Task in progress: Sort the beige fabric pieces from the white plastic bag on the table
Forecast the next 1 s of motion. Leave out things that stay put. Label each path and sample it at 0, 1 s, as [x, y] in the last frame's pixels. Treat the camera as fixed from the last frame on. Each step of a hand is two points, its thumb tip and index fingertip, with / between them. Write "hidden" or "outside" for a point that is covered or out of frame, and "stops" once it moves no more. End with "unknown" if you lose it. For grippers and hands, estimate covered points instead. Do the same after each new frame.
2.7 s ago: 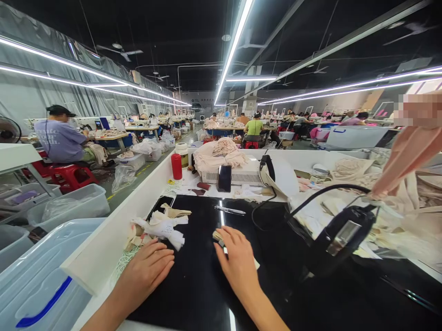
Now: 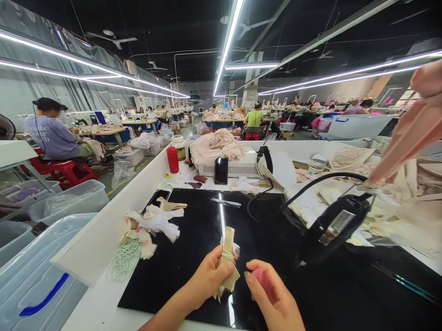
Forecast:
left hand: [237, 263]/[234, 260] [245, 280]/[243, 271]
right hand: [244, 270]/[244, 268] [244, 265]/[243, 278]

